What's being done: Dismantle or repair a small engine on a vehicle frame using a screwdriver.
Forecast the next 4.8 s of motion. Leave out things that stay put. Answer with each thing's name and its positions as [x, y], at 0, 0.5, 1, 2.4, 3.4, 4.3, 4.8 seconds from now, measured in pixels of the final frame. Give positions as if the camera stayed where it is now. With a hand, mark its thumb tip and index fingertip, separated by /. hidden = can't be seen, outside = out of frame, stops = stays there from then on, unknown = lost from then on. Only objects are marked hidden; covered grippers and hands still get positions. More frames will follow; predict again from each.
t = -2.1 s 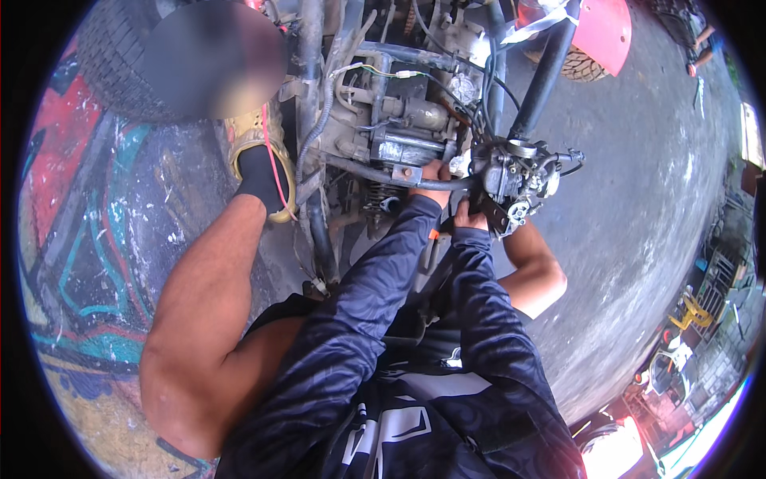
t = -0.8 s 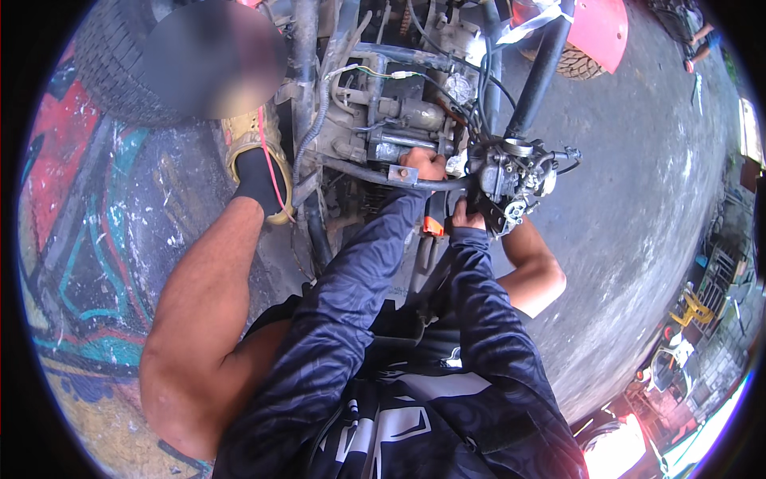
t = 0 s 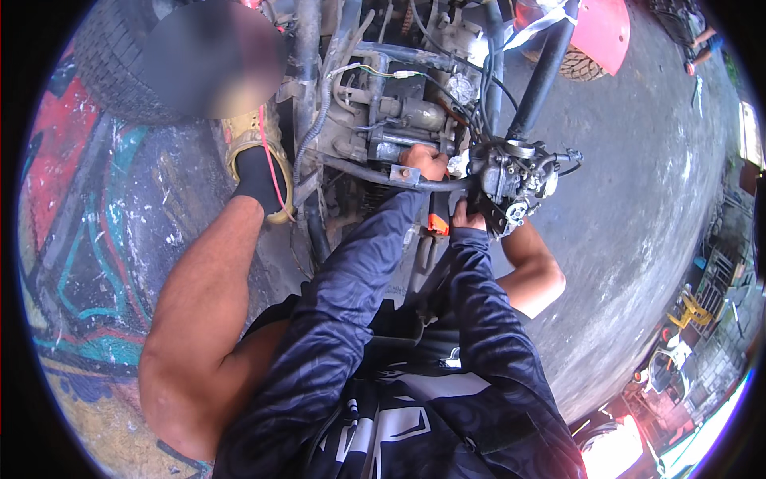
orange and black handled pliers: [439, 207] [440, 206] [438, 206] [434, 210] [441, 202] [438, 201] [413, 205]

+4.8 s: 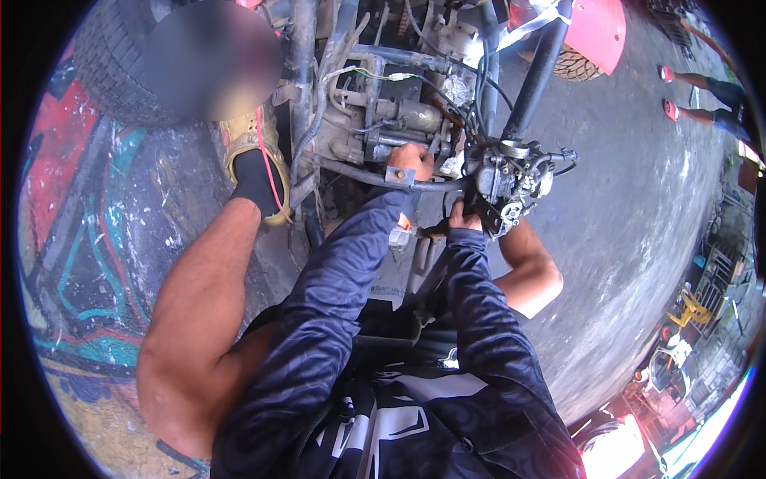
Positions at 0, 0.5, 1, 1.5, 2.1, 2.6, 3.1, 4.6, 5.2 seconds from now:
orange and black handled pliers: [410, 206] [400, 216] [364, 164] [367, 156] [400, 199] [423, 231] [425, 233] hidden [391, 210]
left hand: [432, 158]/[424, 163] [429, 160]/[421, 162] [425, 159]/[420, 154] [418, 159]/[425, 153] [422, 168]/[418, 163] [446, 172]/[445, 178] [443, 168]/[444, 179] [432, 163]/[425, 167] [433, 164]/[427, 173]

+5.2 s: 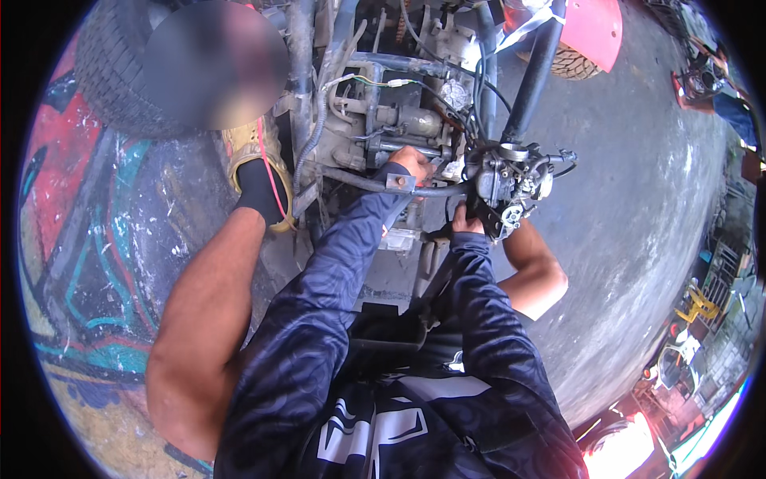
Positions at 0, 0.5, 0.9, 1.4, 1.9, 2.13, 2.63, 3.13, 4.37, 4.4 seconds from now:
orange and black handled pliers: [394, 216] [394, 217] [398, 216] [397, 220] [388, 230] [402, 230] [416, 257] [421, 241] hidden hidden
left hand: [434, 168]/[428, 177] [432, 168]/[426, 180] [433, 171]/[429, 181] [444, 180]/[437, 178] [426, 174]/[423, 180] [413, 170]/[416, 179] [417, 201]/[440, 222] [428, 228]/[404, 200] [207, 369]/[191, 292] [210, 399]/[189, 329]
right hand: [456, 204]/[465, 199] [455, 206]/[463, 198] [455, 208]/[459, 199] [456, 209]/[457, 199] [455, 201]/[462, 197] [458, 202]/[477, 191] [409, 274]/[415, 272] [418, 254]/[429, 234] [420, 191]/[422, 184] [412, 192]/[414, 183]

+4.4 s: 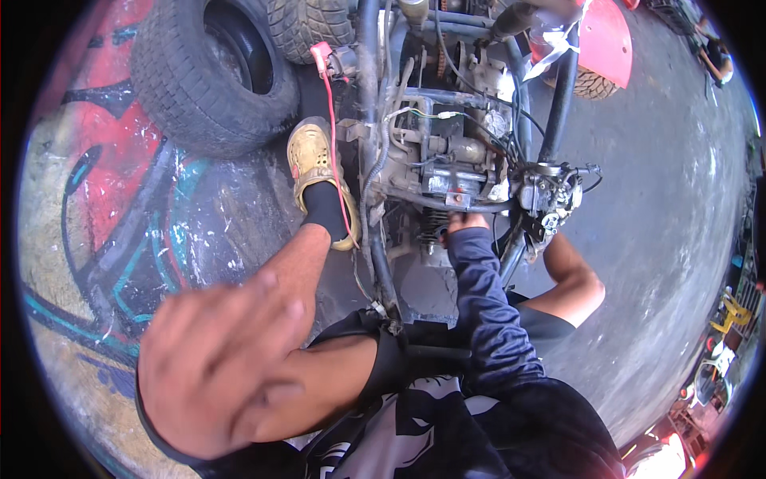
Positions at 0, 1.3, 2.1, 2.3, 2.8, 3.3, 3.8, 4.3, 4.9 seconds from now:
orange and black handled pliers: hidden [472, 217] [454, 215] [450, 214] [448, 213] [447, 212] [445, 211] [459, 212] [462, 216]
left hand: [300, 364]/[299, 293] [327, 405]/[326, 352] [321, 402]/[325, 353] [315, 400]/[326, 357] [313, 391]/[331, 358] [314, 402]/[331, 364] [312, 406]/[326, 368] [319, 395]/[335, 356] [317, 401]/[332, 364]
right hand: [459, 212]/[461, 205] [470, 227]/[478, 210] [458, 219]/[464, 210] [453, 220]/[459, 212] [463, 214]/[469, 206] [457, 214]/[465, 205] [452, 220]/[456, 204] [465, 222]/[469, 209] [463, 219]/[467, 206]

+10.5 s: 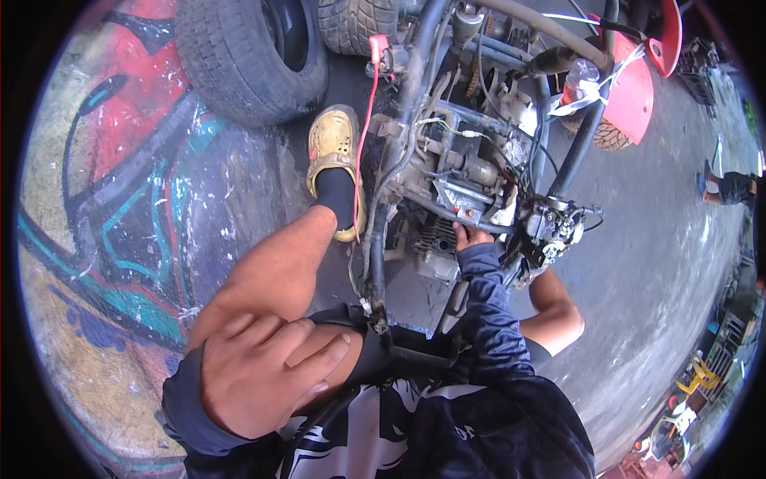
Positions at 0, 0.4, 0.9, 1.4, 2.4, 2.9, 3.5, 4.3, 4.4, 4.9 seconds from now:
right hand: [458, 222]/[464, 212] [456, 219]/[462, 210] [458, 221]/[465, 210] [458, 222]/[468, 211] [461, 216]/[468, 207] [459, 221]/[464, 209] [461, 222]/[466, 211] [456, 216]/[461, 202] [458, 203]/[464, 192] [456, 256]/[469, 243]

